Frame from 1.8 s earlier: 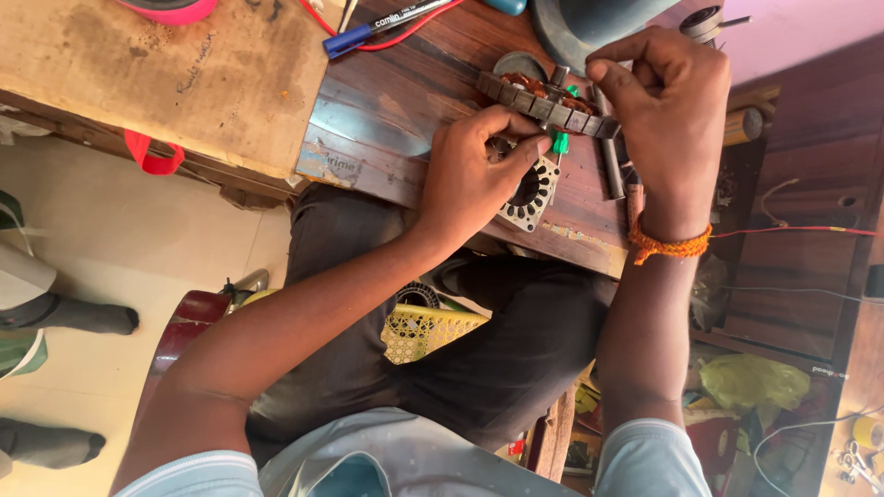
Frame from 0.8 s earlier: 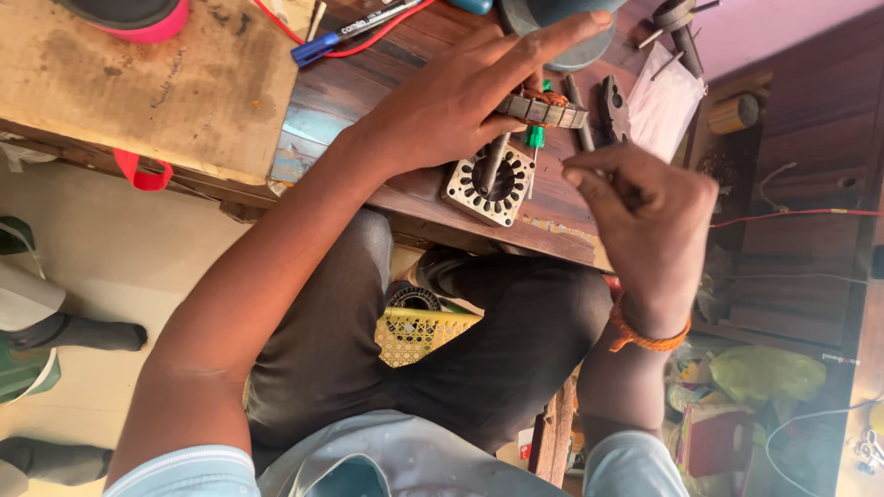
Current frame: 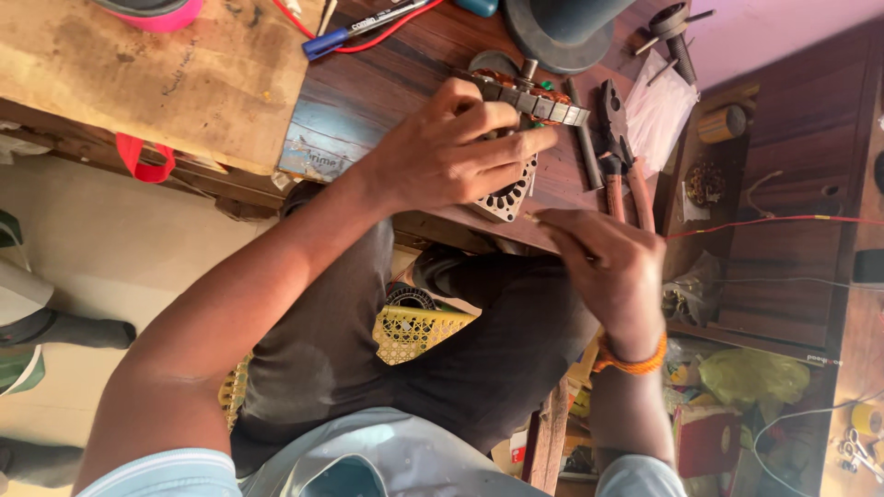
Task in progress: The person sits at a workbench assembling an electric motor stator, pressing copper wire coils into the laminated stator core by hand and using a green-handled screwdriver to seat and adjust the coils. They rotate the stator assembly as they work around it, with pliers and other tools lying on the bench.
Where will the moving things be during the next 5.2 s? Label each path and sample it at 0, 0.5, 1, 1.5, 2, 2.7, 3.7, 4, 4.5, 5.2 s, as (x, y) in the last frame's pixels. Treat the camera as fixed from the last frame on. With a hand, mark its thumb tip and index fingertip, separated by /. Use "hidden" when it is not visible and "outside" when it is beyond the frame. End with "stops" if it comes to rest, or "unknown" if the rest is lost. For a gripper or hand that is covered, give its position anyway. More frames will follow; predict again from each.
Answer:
thin copper wire strand: (530, 217) (560, 92) (551, 48) (638, 87) (553, 169) (533, 216) (544, 69) (565, 59) (619, 128) (520, 197)
left hand: (510, 164)/(520, 156) (518, 156)/(505, 150) (512, 135)/(506, 127) (531, 127)/(597, 48) (534, 131)/(580, 31) (521, 149)/(524, 142) (520, 148)/(505, 145) (526, 148)/(515, 140) (532, 131)/(592, 46) (526, 136)/(579, 118)
right hand: (550, 222)/(549, 211) (573, 94)/(581, 88) (561, 47)/(564, 46) (638, 89)/(647, 84) (567, 168)/(569, 159) (555, 222)/(551, 210) (557, 70)/(557, 62) (574, 55)/(580, 52) (624, 128)/(631, 124) (535, 196)/(530, 189)

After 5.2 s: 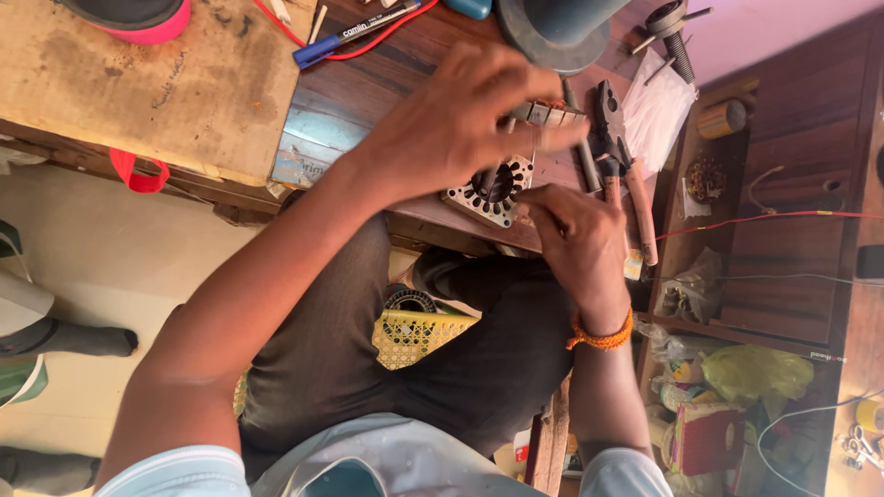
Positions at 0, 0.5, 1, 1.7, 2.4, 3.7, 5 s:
round motor stator with copper coils and shaft: (526, 110) (516, 104) (509, 100) (524, 109) (522, 107) (510, 102) (525, 107)
thin copper wire strand: (515, 203) (580, 203) (533, 81) (625, 74) (528, 175) (538, 121) (627, 143)
left hand: (519, 142)/(572, 125) (514, 165)/(514, 163) (505, 153)/(490, 152) (525, 131)/(601, 70) (524, 130)/(567, 85) (512, 175)/(512, 163) (530, 144)/(567, 36)
right hand: (530, 202)/(525, 194) (587, 204)/(592, 195) (550, 84)/(553, 74) (628, 80)/(636, 74) (536, 178)/(537, 167) (560, 123)/(568, 117) (634, 142)/(646, 138)

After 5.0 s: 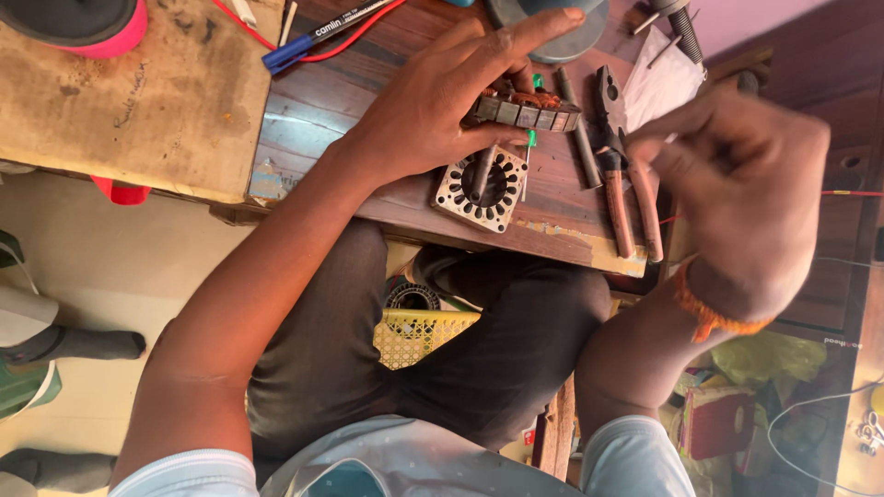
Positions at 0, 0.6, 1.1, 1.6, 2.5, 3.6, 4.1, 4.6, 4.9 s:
thin copper wire strand: (627, 146) (499, 232) (562, 168) (519, 66) (532, 64) hidden (552, 190) (507, 216) (517, 228)
left hand: (522, 147)/(556, 32) (497, 162)/(528, 153) (499, 162)/(485, 158) (493, 157)/(467, 157) (489, 169)/(476, 173) (503, 142)/(574, 119) (496, 134)/(556, 43) (500, 129)/(558, 124) (499, 171)/(502, 161)
right hand: (635, 145)/(648, 140) (514, 233)/(505, 230) (581, 174)/(581, 160) (532, 69)/(537, 66) (534, 63)/(540, 68) unknown

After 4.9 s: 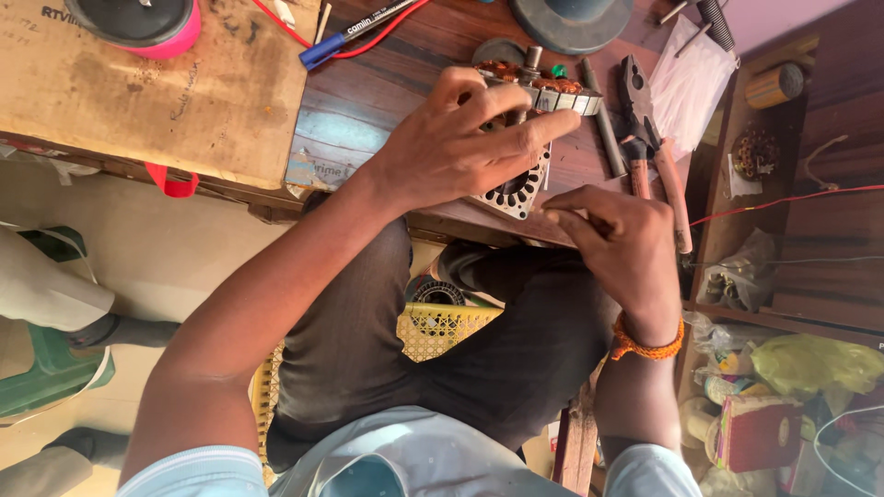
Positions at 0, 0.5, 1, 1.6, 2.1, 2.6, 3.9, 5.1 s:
thin copper wire strand: (540, 210) (590, 156) (545, 49) (577, 40) (589, 126) (527, 156) (554, 92) hidden
left hand: (522, 152)/(525, 142) (520, 155)/(525, 146) (524, 136)/(514, 135) (538, 143)/(572, 104) (538, 127)/(566, 13) (534, 125)/(562, 68) (526, 157)/(508, 155) (542, 29)/(501, 4)
right hand: (559, 213)/(555, 200) (603, 157)/(607, 146) (557, 47)/(562, 37) (597, 42)/(595, 30) (600, 123)/(607, 111) (538, 156)/(541, 147) (576, 92)/(573, 82) outside

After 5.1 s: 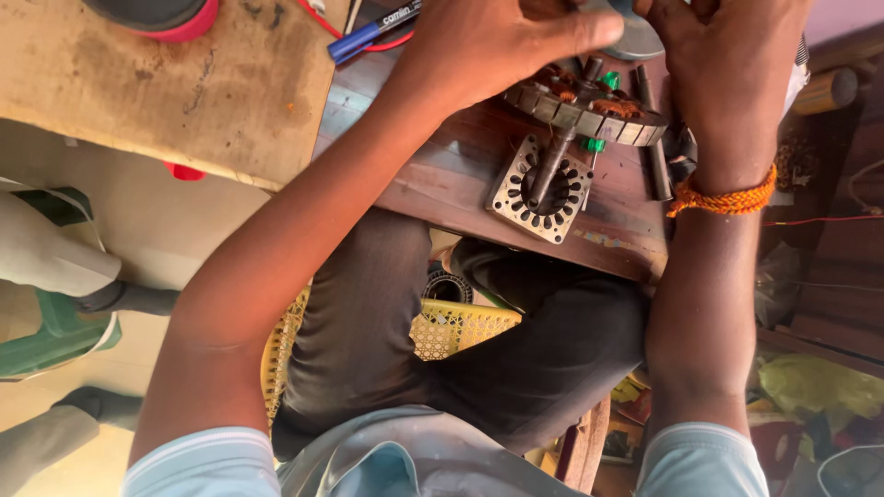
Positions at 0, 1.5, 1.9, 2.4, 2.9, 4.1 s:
thin copper wire strand: hidden (711, 1) (608, 135) (563, 150) (535, 154) (566, 216)
left hand: (604, 41)/(558, 3) (656, 70)/(666, 58) (588, 76)/(605, 73) (593, 84)/(611, 79) (597, 91)/(621, 87) (549, 148)/(596, 94)
right hand: (661, 6)/(660, 7) outside/(746, 32) (618, 136)/(638, 129) (575, 157)/(587, 148) (545, 161)/(553, 153) (573, 222)/(579, 214)

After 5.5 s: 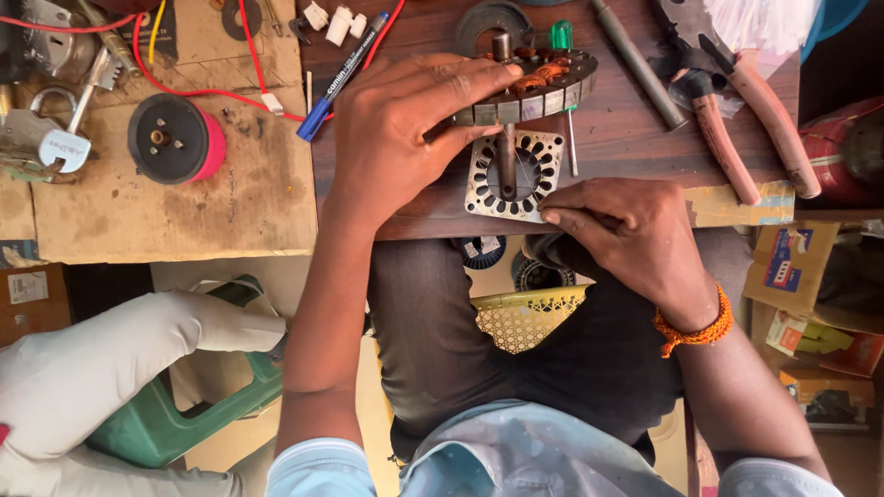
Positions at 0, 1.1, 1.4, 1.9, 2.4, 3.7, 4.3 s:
round motor stator with copper coils and shaft: (518, 90) (528, 99) (505, 100) (501, 95) (496, 101) (495, 99) (503, 91)
thin copper wire strand: (540, 210) (549, 190) (551, 184) (510, 150) (500, 144) (530, 196) (516, 41)
left hand: (495, 128)/(520, 57) (486, 144)/(512, 89) (495, 131)/(525, 59) (496, 124)/(506, 39) (500, 140)/(487, 73) (504, 132)/(486, 72) (496, 120)/(491, 73)
right hand: (551, 214)/(550, 202) (544, 231)/(568, 195) (538, 194)/(557, 168) (508, 156)/(519, 136) (499, 149)/(519, 131) (548, 197)/(541, 187) (537, 30)/(534, 29)

